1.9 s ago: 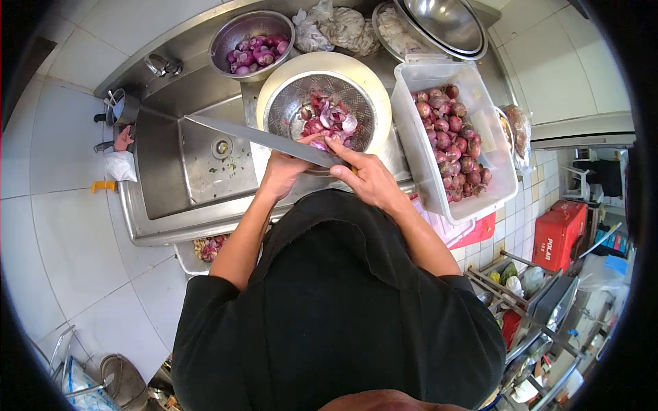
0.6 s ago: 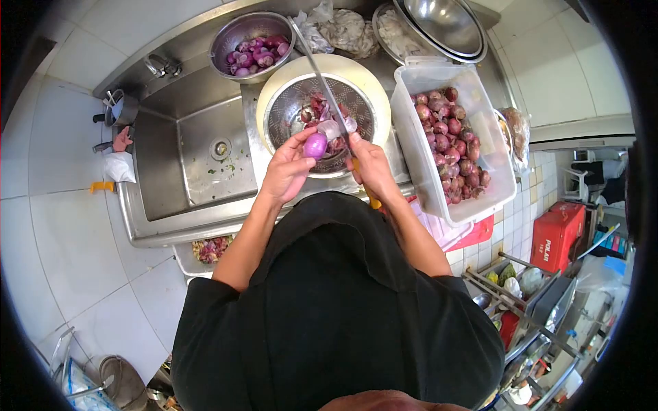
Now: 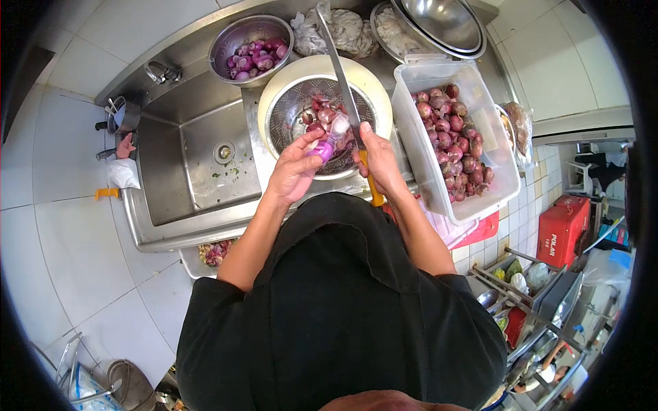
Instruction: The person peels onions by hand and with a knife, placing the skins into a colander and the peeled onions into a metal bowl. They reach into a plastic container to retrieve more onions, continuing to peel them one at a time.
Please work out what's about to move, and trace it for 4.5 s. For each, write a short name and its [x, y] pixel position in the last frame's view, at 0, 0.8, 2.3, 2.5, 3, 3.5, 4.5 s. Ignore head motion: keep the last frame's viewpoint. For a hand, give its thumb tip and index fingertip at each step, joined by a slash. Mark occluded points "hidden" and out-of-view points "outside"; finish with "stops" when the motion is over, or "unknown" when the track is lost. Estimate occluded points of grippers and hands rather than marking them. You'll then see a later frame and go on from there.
long knife with yellow handle: [351, 106] [308, 114] [438, 128] [496, 167] [519, 206] [520, 202] [525, 198]
left hand: [321, 159]/[322, 133] [316, 166]/[314, 137] [307, 58]/[298, 44] [408, 112]/[412, 98] [457, 194]/[461, 187] [453, 201]/[457, 200] [478, 174]/[480, 164]
right hand: [363, 124]/[353, 147] [341, 147]/[334, 144] [446, 157]/[421, 170] [496, 190]/[475, 199] [517, 224]/[498, 223] [518, 223]/[503, 212] [518, 225]/[502, 217]

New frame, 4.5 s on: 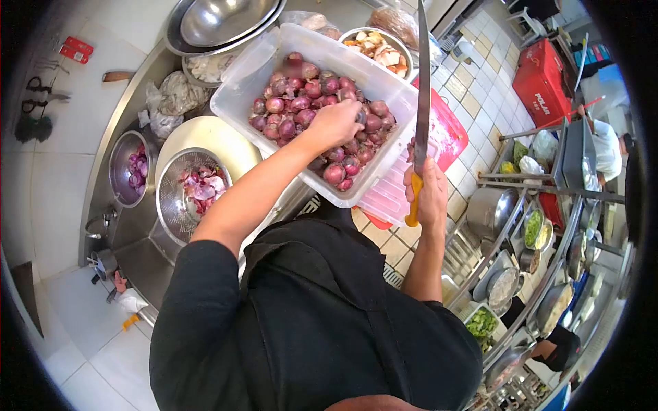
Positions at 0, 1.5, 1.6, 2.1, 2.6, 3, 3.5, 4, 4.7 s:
long knife with yellow handle: [423, 115] [177, 240] [182, 239] [192, 222] [189, 233] [167, 230] [169, 201] [184, 186] [160, 235]
small red onion: [359, 116] [180, 246] [177, 250] [181, 234] [176, 240] [176, 237] [180, 225] [175, 225] [189, 237]
left hand: [357, 125]/[356, 113] [183, 241]/[174, 232] [185, 246]/[175, 236] [190, 238]/[174, 221] [180, 238]/[169, 224] [184, 234]/[172, 224] [182, 236]/[172, 214] [172, 233]/[171, 217] [177, 229]/[178, 219]
right hand: [431, 156]/[408, 158] [203, 243]/[201, 216] [208, 242]/[206, 216] [217, 227]/[220, 210] [213, 240]/[214, 218] [188, 241]/[192, 218] [181, 203]/[197, 218] [190, 187]/[206, 202] [184, 239]/[183, 217]

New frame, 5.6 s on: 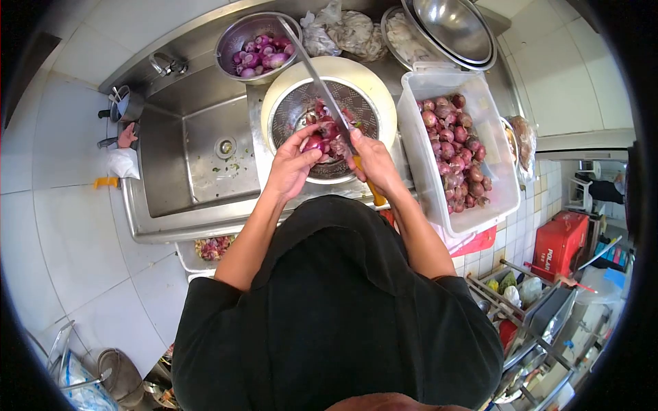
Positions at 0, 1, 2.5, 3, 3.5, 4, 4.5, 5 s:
long knife with yellow handle: [334, 111] [335, 116] [328, 112] [325, 107] [293, 125] [354, 114] [485, 168] [516, 203]
small red onion: [316, 147] [318, 154] [319, 152] [303, 135] [314, 148] [256, 73] hidden hidden
left hand: [320, 152]/[317, 125] [325, 167]/[320, 137] [321, 167]/[323, 130] [306, 152]/[303, 114] [320, 163]/[317, 128] [267, 80]/[255, 67] [395, 104]/[400, 89] [463, 160]/[466, 151]
right hand: [354, 130]/[347, 154] [356, 137]/[353, 166] [351, 137]/[342, 149] [349, 139]/[344, 131] [335, 156]/[333, 138] [356, 147]/[357, 164] [468, 191]/[459, 197] [495, 224]/[488, 226]

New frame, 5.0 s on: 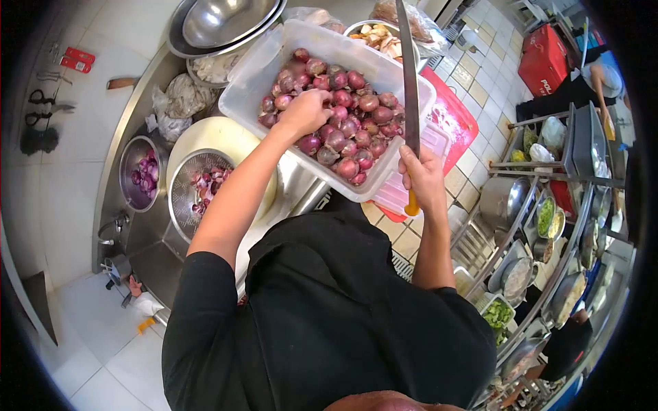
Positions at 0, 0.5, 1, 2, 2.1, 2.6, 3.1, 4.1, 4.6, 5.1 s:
long knife with yellow handle: [411, 103] [411, 92] [203, 192] [180, 198] [177, 199] [181, 215] [177, 230] [171, 202] [193, 185] [170, 234]
small red onion: hidden [365, 98] [208, 209] [187, 229] [191, 222] [177, 229] [187, 231] [183, 225] [182, 232] [193, 229]
left hand: [330, 111]/[328, 99] [366, 107]/[371, 86] [200, 194]/[195, 175] [185, 237]/[178, 216] [188, 228]/[183, 211] [175, 234]/[168, 217] [188, 230]/[178, 216] [183, 234]/[175, 211] [174, 240]/[174, 216] [187, 229]/[188, 215]
right hand: [403, 149]/[399, 156] [402, 141]/[395, 137] [240, 208]/[248, 183] [192, 199]/[207, 219] [190, 202]/[207, 220] [205, 224]/[206, 209] [203, 240]/[201, 219] [184, 199]/[196, 218] [200, 181]/[216, 198] [194, 235]/[190, 211]

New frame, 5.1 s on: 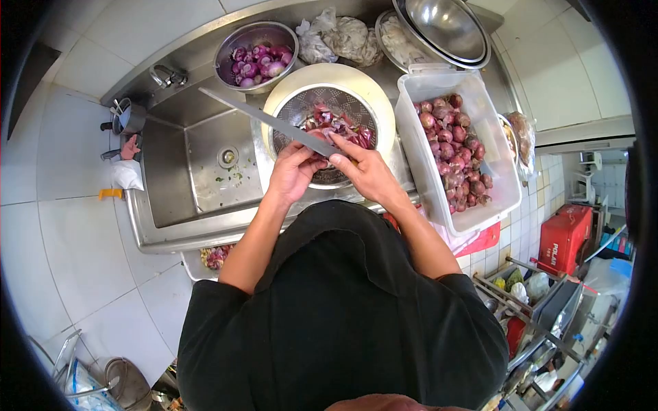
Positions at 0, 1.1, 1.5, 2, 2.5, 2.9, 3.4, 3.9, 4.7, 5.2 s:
long knife with yellow handle: [294, 134] [301, 132] [310, 127] [294, 142] [320, 125] [293, 148] [306, 131] [321, 121] [297, 135] [296, 142]
left hand: [309, 145]/[317, 134] [318, 161]/[312, 135] [305, 151]/[313, 136] [314, 154]/[319, 145] [316, 163]/[320, 145] [322, 160]/[317, 140] [320, 160]/[317, 136] [319, 162]/[317, 136] [322, 161]/[312, 137] [319, 153]/[316, 136]
right hand: [333, 159]/[334, 133] [338, 159]/[331, 147] [340, 157]/[334, 146] [334, 169]/[335, 147] [347, 152]/[337, 150] [333, 174]/[332, 150] [339, 164]/[335, 149] [347, 150]/[337, 166] [333, 166]/[331, 148] [332, 169]/[337, 144]

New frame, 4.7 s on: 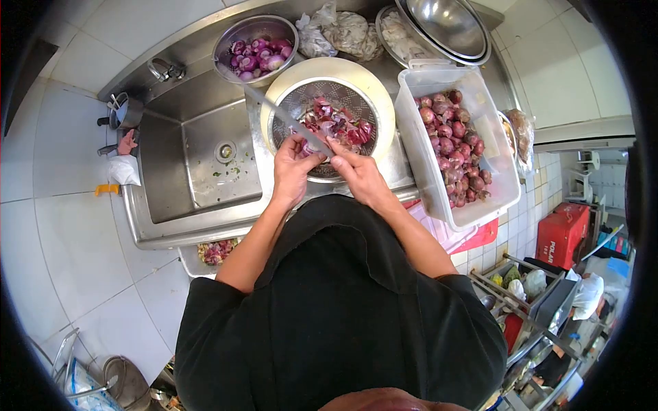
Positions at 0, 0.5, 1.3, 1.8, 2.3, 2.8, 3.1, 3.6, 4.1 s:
long knife with yellow handle: [298, 127] [296, 135] [297, 135] [336, 119] [299, 125] [303, 122] [289, 143] [323, 116] [322, 120]
small red onion: [311, 147] [310, 149] [308, 148] [318, 155] [322, 159] [312, 147] [308, 153] [306, 147] [317, 156]
left hand: [322, 154]/[313, 129] [320, 146]/[316, 129] [318, 149]/[314, 131] [324, 165]/[322, 139] [327, 169]/[326, 145] [316, 157]/[308, 130] [317, 165]/[315, 143] [308, 156]/[301, 129] [309, 165]/[311, 149]
right hand: [334, 159]/[332, 141] [333, 162]/[338, 137] [334, 162]/[336, 138] [354, 146]/[342, 150] [338, 159]/[334, 144] [340, 157]/[337, 138] [333, 170]/[330, 143] [347, 149]/[342, 140] [345, 148]/[333, 156]

